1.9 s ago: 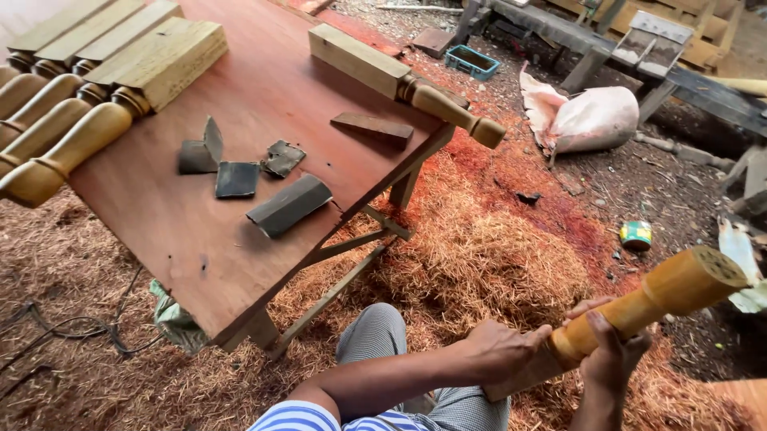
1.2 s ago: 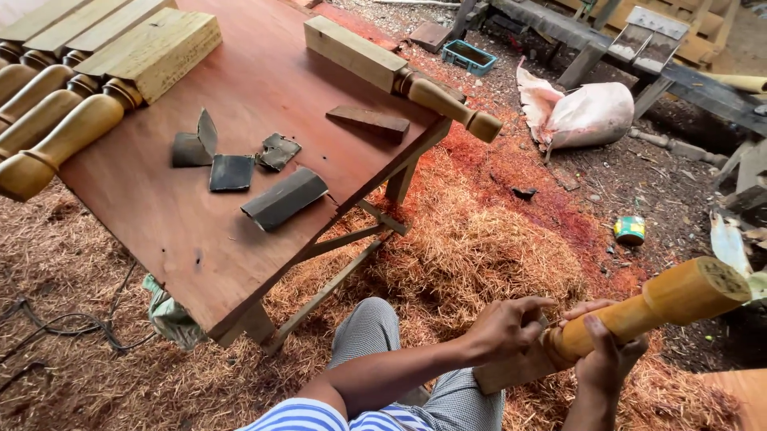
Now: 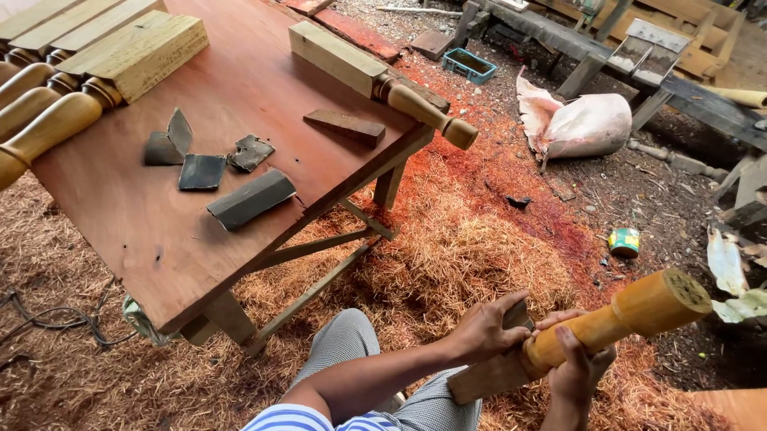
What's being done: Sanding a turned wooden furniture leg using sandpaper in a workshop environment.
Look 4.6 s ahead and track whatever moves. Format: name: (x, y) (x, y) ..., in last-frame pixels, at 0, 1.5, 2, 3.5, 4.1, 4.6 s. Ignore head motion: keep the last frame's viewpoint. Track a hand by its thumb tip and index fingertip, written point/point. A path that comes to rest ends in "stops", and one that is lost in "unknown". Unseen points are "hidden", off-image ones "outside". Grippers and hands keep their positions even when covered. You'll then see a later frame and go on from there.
turned wooden furniture leg: (579, 336) (580, 340) (555, 320) (550, 309) (527, 305) (533, 307)
curled dark gray sandpaper piece: (516, 317) (503, 320) (483, 315) (482, 311) (483, 296) (479, 304)
left hand: (526, 336)/(524, 290) (510, 334)/(515, 299) (487, 318)/(491, 288) (487, 315)/(490, 281) (486, 294)/(486, 267) (481, 304)/(482, 273)
right hand: (563, 329)/(568, 313) (567, 334)/(573, 320) (547, 315)/(557, 298) (537, 304)/(550, 287) (513, 299)/(525, 285) (517, 300)/(528, 285)

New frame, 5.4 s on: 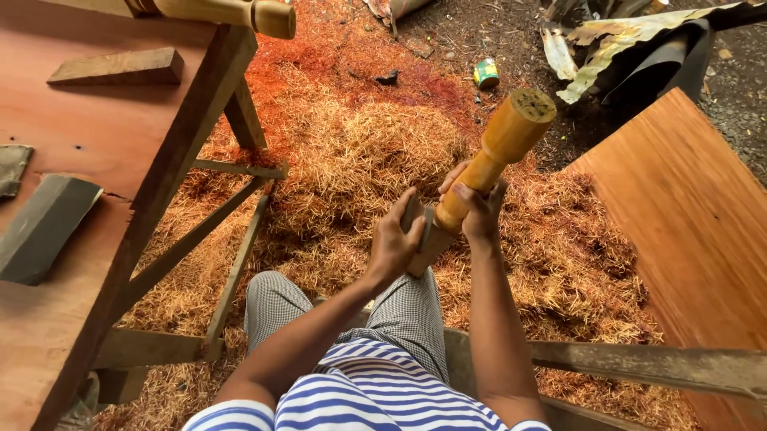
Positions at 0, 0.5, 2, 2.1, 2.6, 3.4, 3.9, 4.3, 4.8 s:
turned wooden furniture leg: (472, 183) (477, 182) (473, 181) (475, 182) (473, 177) (466, 173) (469, 176) (473, 186) (516, 203)
curled dark gray sandpaper piece: (417, 219) (420, 221) (422, 199) (420, 205) (418, 216) hidden hidden hidden (434, 229)
left hand: (423, 220)/(410, 187) (426, 220)/(416, 188) (428, 198)/(414, 169) (424, 203)/(411, 175) (422, 216)/(410, 185) (412, 243)/(416, 207) (419, 266)/(426, 213) (420, 257)/(430, 213) (442, 232)/(431, 192)
right hand: (456, 185)/(456, 169) (465, 186)/(468, 168) (458, 179)/(461, 170) (461, 179)/(464, 168) (457, 172)/(459, 167) (434, 179)/(463, 146) (441, 179)/(466, 158) (444, 188)/(465, 169) (496, 200)/(515, 177)

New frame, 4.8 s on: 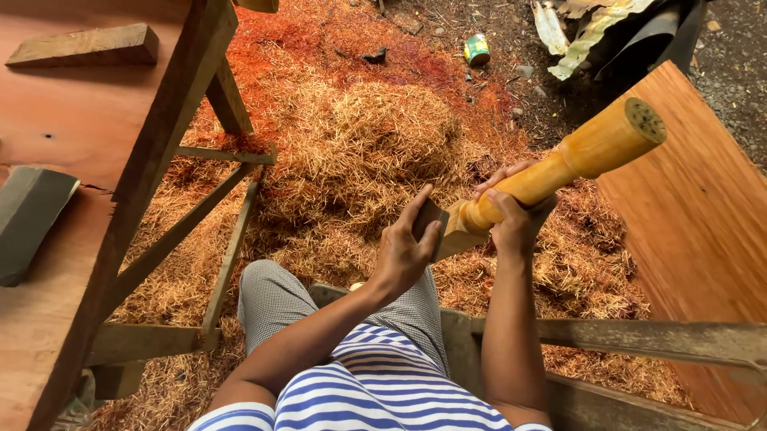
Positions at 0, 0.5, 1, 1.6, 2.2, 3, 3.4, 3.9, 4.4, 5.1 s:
turned wooden furniture leg: (515, 194) (502, 187) (495, 187) (488, 189) (488, 185) (481, 184) (480, 184) (498, 181) (503, 189) (500, 190)
curled dark gray sandpaper piece: (430, 220) (435, 213) (434, 209) (431, 196) (429, 210) (427, 200) (425, 199) (436, 218) (438, 196) (435, 204)
left hand: (439, 224)/(427, 182) (442, 217)/(430, 177) (438, 213)/(431, 175) (435, 199)/(428, 162) (435, 214)/(427, 175) (431, 202)/(420, 167) (429, 202)/(417, 168) (441, 220)/(431, 183) (442, 200)/(437, 165) (440, 210)/(438, 174)
right hand: (495, 190)/(515, 167) (482, 185)/(501, 165) (472, 184)/(489, 169) (461, 186)/(476, 173) (465, 182)/(479, 169) (460, 180)/(473, 172) (457, 179)/(476, 167) (479, 180)/(495, 162) (479, 191)/(498, 169) (476, 195)/(490, 174)

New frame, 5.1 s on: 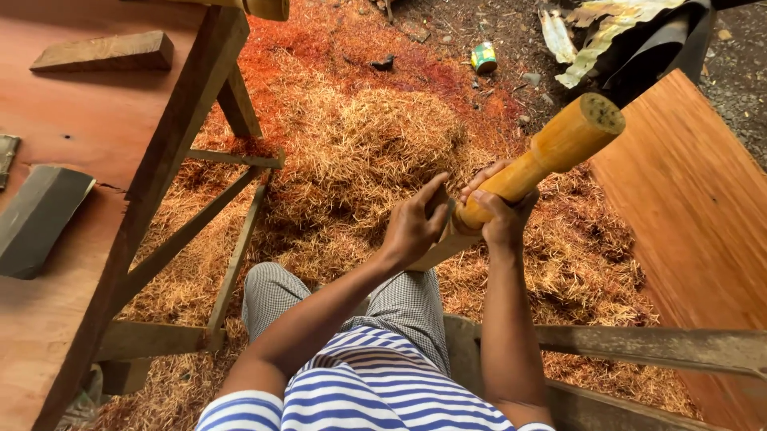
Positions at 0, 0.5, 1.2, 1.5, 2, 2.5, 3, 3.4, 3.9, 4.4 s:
turned wooden furniture leg: (503, 186) (496, 192) (487, 189) (478, 173) (486, 189) (494, 192) (493, 192) (489, 186) (462, 163) (453, 149)
curled dark gray sandpaper piece: (439, 201) (439, 191) (430, 190) (423, 197) (434, 182) (428, 221) (432, 215) hidden hidden hidden
left hand: (444, 207)/(442, 172) (445, 197)/(444, 163) (438, 196)/(434, 162) (429, 200)/(419, 164) (440, 183)/(432, 150) (434, 219)/(423, 182) (436, 217)/(432, 182) (414, 203)/(426, 183) (417, 203)/(435, 179) (401, 242)/(409, 219)
right hand: (479, 191)/(493, 170) (472, 198)/(486, 177) (461, 192)/(475, 171) (454, 173)/(465, 165) (465, 191)/(479, 166) (475, 197)/(489, 172) (475, 194)/(487, 170) (470, 194)/(478, 166) (441, 159)/(453, 143) (431, 131)/(443, 123)

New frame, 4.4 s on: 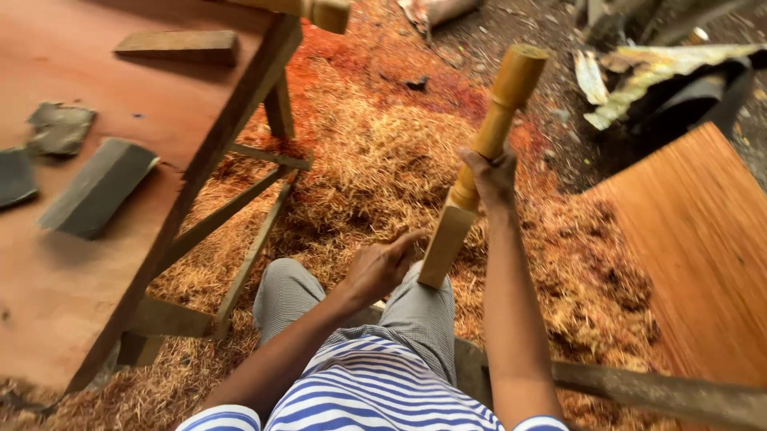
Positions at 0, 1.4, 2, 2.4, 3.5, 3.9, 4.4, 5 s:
turned wooden furniture leg: (477, 168) (512, 159) (518, 147) (523, 154) (509, 165) (541, 192) (533, 211) (529, 204)
folded dark gray sandpaper piece: hidden outside outside outside (438, 197) (468, 219) (457, 239) (459, 224)
left hand: (417, 252)/(427, 231) (76, 45)/outside outside outside (445, 173)/(445, 181) (483, 203)/(465, 206) (475, 230)/(467, 226) (476, 212)/(468, 214)
right hand: (458, 148)/(470, 142) (501, 135)/(513, 125) (505, 132)/(517, 124) (515, 134)/(525, 132) (496, 155)/(507, 153) (524, 185)/(542, 173) (518, 212)/(529, 195) (509, 207)/(520, 188)

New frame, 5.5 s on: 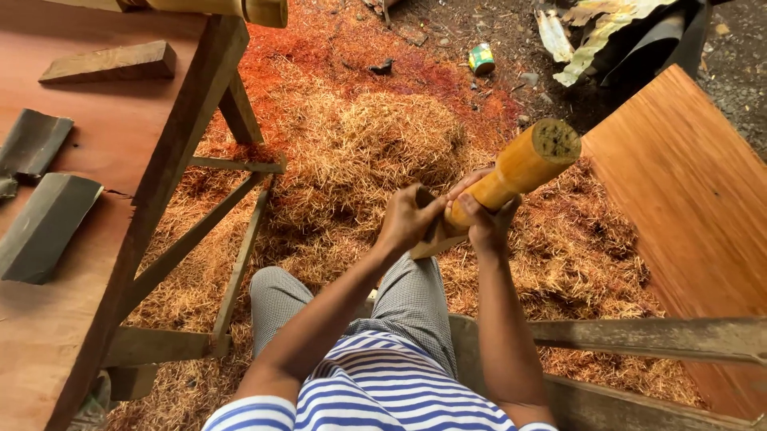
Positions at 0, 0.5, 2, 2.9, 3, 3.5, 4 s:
turned wooden furniture leg: (483, 196) (484, 185) (476, 181) (476, 182) (478, 180) (483, 183) (476, 181)
folded dark gray sandpaper piece: (428, 210) (426, 223) (422, 216) (426, 195) (425, 207) (406, 198) (426, 204)
left hand: (440, 201)/(434, 208) (439, 210)/(434, 215) (436, 206)/(428, 207) (437, 185)/(434, 188) (437, 193)/(431, 195) (419, 184)/(414, 187) (436, 190)/(433, 194)
right hand: (463, 193)/(472, 179) (466, 178)/(476, 169) (461, 183)/(465, 164) (461, 182)/(465, 163) (463, 179)/(466, 162) (470, 182)/(474, 161) (459, 184)/(467, 164)

